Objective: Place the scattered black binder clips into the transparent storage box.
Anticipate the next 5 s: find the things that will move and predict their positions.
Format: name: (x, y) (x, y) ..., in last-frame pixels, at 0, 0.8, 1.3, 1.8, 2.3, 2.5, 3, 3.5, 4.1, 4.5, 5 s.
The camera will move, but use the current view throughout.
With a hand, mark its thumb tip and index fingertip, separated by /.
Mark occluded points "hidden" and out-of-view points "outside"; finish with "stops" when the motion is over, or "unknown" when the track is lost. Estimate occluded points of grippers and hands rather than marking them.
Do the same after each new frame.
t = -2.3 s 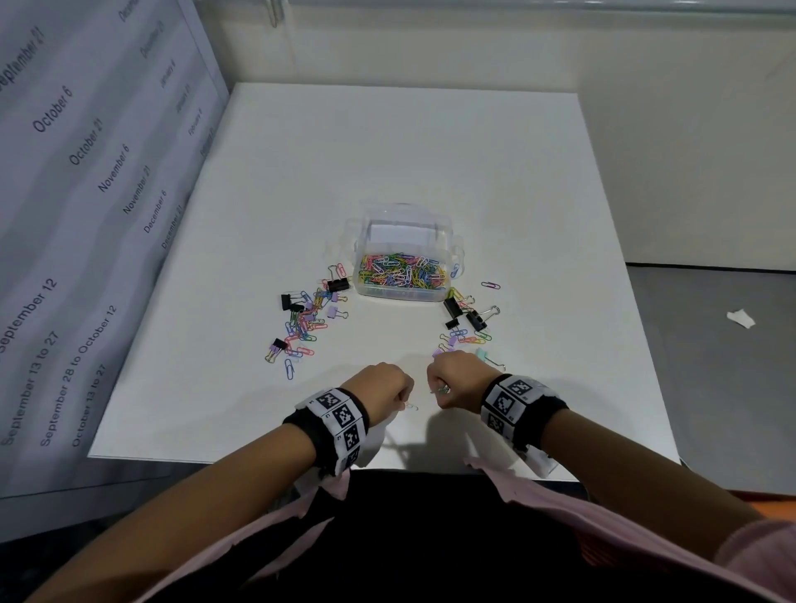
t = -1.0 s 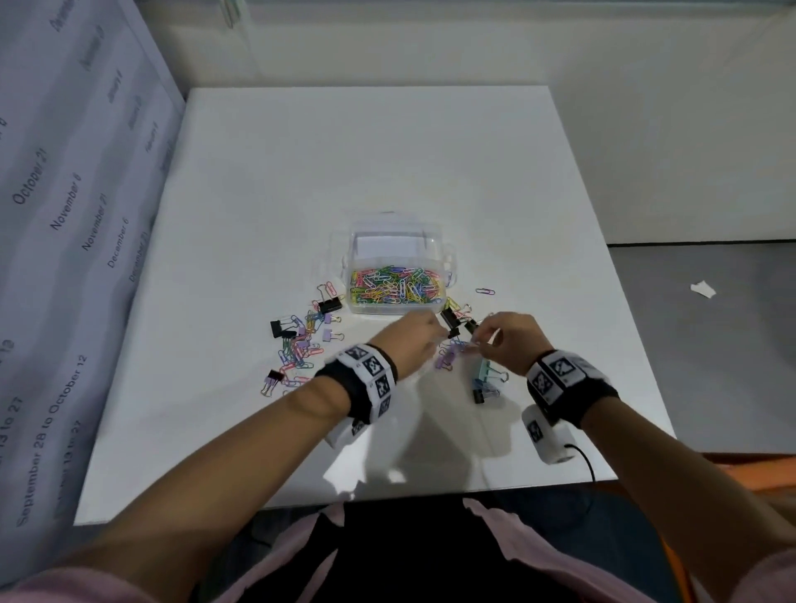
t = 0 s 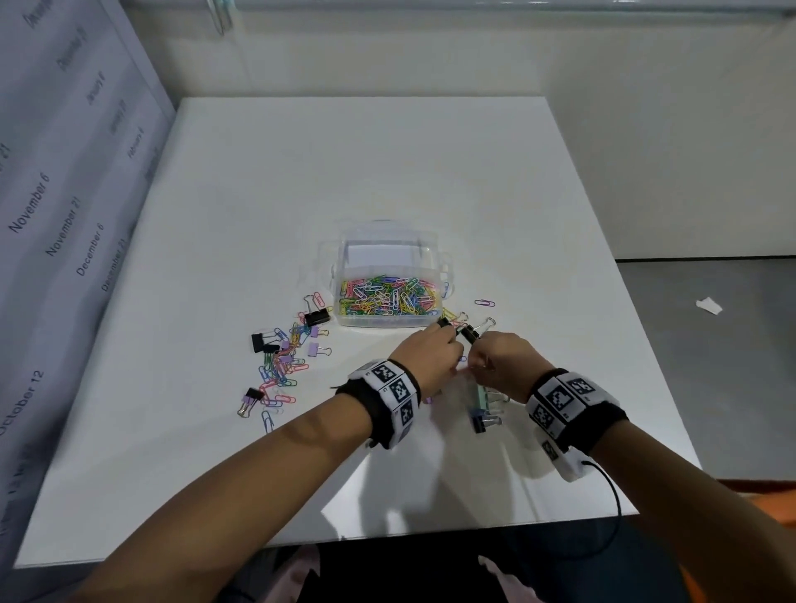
large black binder clip: (469, 333) (469, 333) (469, 333) (501, 343) hidden hidden hidden hidden hidden hidden hidden
left hand: (454, 360)/(452, 354) (431, 351)/(427, 356) (411, 382)/(404, 369) (409, 370)/(408, 363) (419, 370)/(413, 359) (414, 332)/(419, 322) (413, 340)/(418, 332) (440, 377)/(429, 380) (431, 355)/(436, 355) (431, 359)/(427, 362) (422, 363)/(427, 368)
right hand: (477, 376)/(482, 374) (456, 277)/(450, 275) (450, 329)/(451, 313) (478, 335)/(481, 326) (446, 327)/(441, 292) (450, 324)/(438, 308) (448, 350)/(438, 347) (468, 354)/(457, 353) (479, 366)/(472, 364) (475, 374)/(476, 370) (436, 290)/(432, 289)

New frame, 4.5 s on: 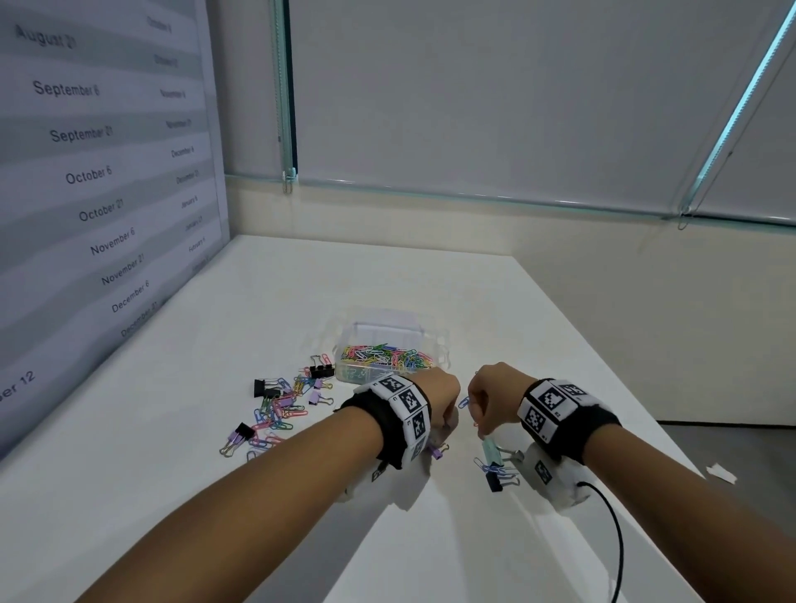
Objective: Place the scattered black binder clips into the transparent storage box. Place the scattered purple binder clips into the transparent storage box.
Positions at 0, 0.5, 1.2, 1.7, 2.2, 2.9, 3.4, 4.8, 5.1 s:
mint green binder clip: (491, 451) (491, 451) (491, 451) (491, 451) (491, 451) (491, 451) (491, 451) (499, 445) (502, 438)
blue paper clip: (464, 403) (464, 403) (464, 403) (455, 429) (455, 432) (451, 387) hidden hidden hidden
left hand: (437, 413)/(433, 415) (428, 416)/(433, 421) (401, 342)/(412, 346) (426, 412)/(425, 419) (420, 426)/(424, 433) (418, 433)/(419, 434) (413, 435)/(419, 438) (351, 337)/(373, 334) (327, 367)/(342, 366)
right hand: (483, 433)/(485, 420) (441, 339)/(437, 339) (481, 381)/(481, 387) (464, 425)/(450, 425) (470, 428)/(455, 434) (463, 391)/(448, 392) (465, 390)/(455, 383) (487, 474)/(472, 464) (495, 466)/(481, 468)

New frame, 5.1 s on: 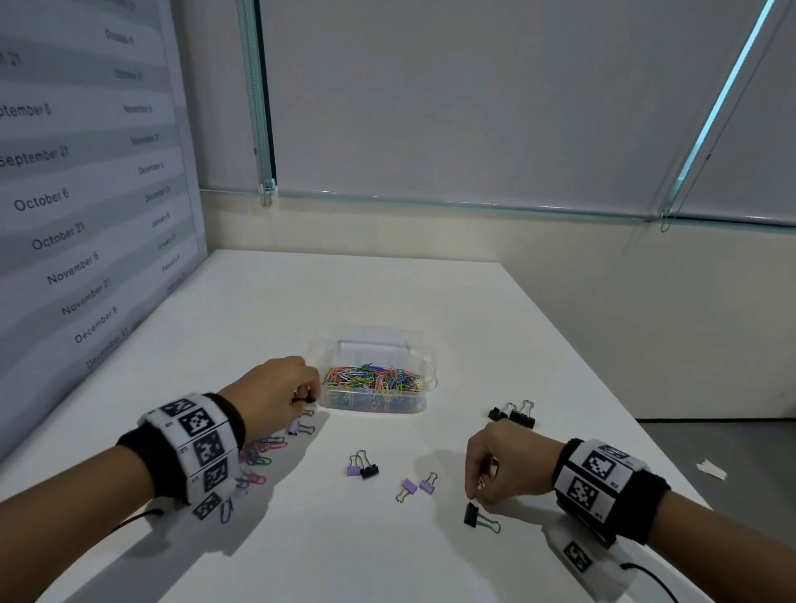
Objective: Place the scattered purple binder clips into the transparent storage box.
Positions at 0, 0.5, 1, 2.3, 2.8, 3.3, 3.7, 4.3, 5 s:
left hand: (307, 395)/(323, 393) (287, 451)/(300, 451) (328, 401)/(333, 392) (259, 466)/(273, 426) (278, 467)/(290, 430) (319, 449)/(321, 442) (331, 407)/(337, 406) (351, 354)/(356, 348) (280, 477)/(304, 429)
right hand: (484, 495)/(470, 497) (446, 428)/(429, 436) (385, 382)/(375, 378) (352, 446)/(347, 442) (312, 470)/(312, 444) (369, 440)/(358, 448) (393, 357)/(388, 356) (381, 376)/(369, 383) (366, 436)/(348, 439)

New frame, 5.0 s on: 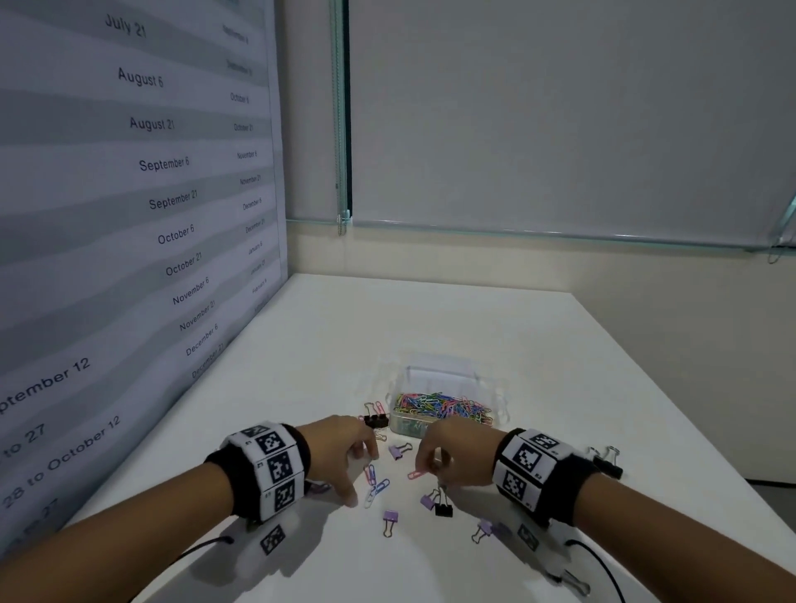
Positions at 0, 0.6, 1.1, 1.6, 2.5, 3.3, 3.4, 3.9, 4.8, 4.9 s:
left hand: (357, 500)/(378, 454) (391, 492)/(404, 477) (402, 496)/(391, 476) (393, 481)/(402, 480) (385, 467)/(374, 474) (421, 387)/(438, 375) (406, 388)/(431, 386) (369, 473)/(378, 459) (369, 465)/(380, 472) (376, 460)/(383, 468)
right hand: (440, 468)/(421, 469) (426, 485)/(413, 474) (440, 474)/(426, 481) (447, 494)/(429, 489) (412, 496)/(408, 492) (438, 448)/(436, 446) (451, 403)/(446, 405) (464, 484)/(460, 475) (455, 411)/(454, 398) (462, 433)/(454, 422)

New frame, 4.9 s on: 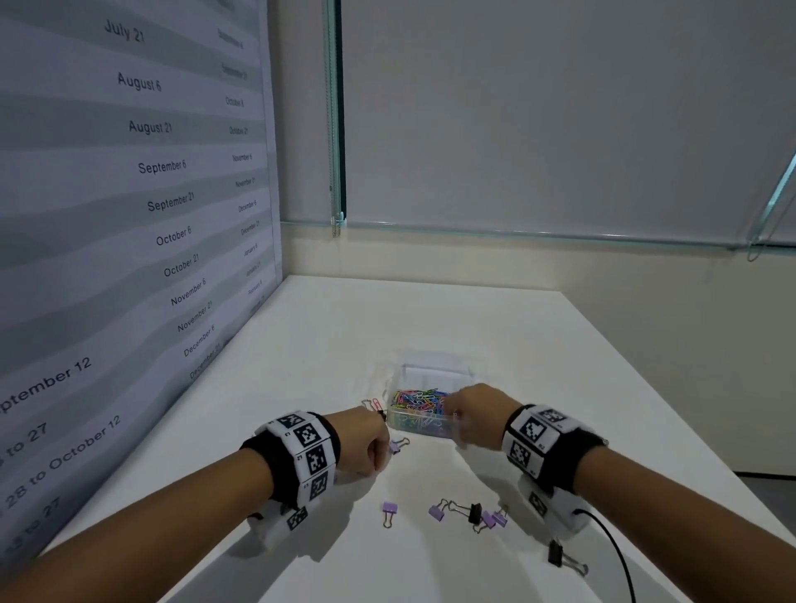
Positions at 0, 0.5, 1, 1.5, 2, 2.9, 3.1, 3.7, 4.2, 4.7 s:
large black binder clip: (374, 416) (374, 416) (374, 416) (372, 421) (394, 498) (432, 500) (464, 477) (478, 485) (491, 492) (491, 492)
purple binder clip: (396, 446) (396, 446) (396, 446) (396, 446) (420, 517) (404, 544) stops
left hand: (374, 454)/(381, 462) (425, 389)/(433, 393) (324, 443)/(333, 420) (376, 435)/(377, 417) (395, 521)/(400, 496) (352, 477)/(372, 475) (348, 457)/(368, 453) (360, 411)/(372, 407) (430, 396)/(434, 395) (425, 467)/(421, 450)
right hand: (458, 426)/(450, 416) (465, 450)/(459, 443) (398, 443)/(396, 443) (393, 425)/(389, 420) (407, 442)/(400, 445) (426, 505)/(428, 488) (456, 478)/(465, 477) (397, 505)/(372, 493) (466, 454)/(457, 453) (466, 438)/(454, 442)

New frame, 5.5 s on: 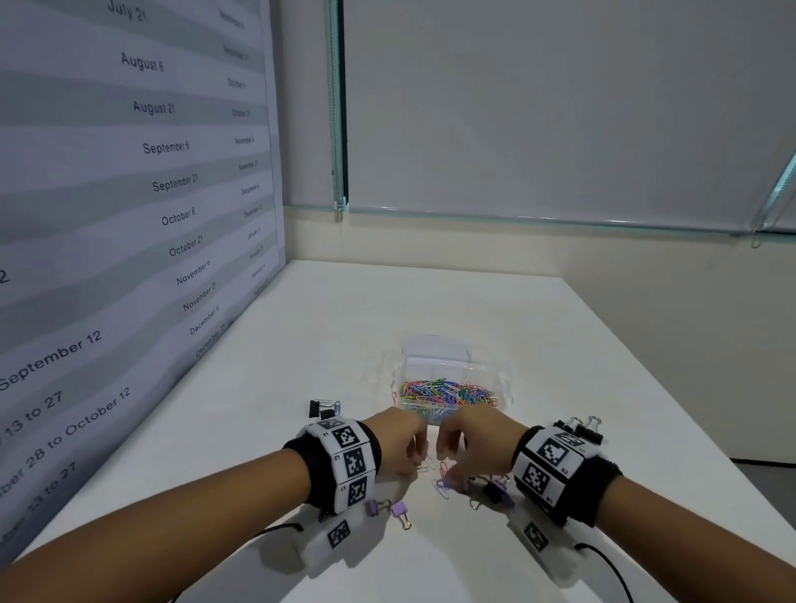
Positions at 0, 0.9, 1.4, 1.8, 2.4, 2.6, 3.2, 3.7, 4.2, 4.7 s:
left hand: (417, 467)/(422, 450) (419, 463)/(429, 451) (417, 470)/(420, 466) (422, 477)/(426, 460) (422, 432)/(425, 424) (441, 385)/(446, 380) (390, 363)/(407, 368) (311, 426)/(324, 405) (321, 418)/(326, 401) (387, 402)/(390, 406)
right hand: (451, 480)/(440, 455) (452, 479)/(448, 470) (456, 429)/(451, 435) (453, 435)/(463, 432) (447, 486)/(448, 487) (447, 486)/(451, 488) (474, 364)/(466, 370) (384, 418)/(375, 411) (370, 438)/(364, 440) (423, 469)/(419, 474)

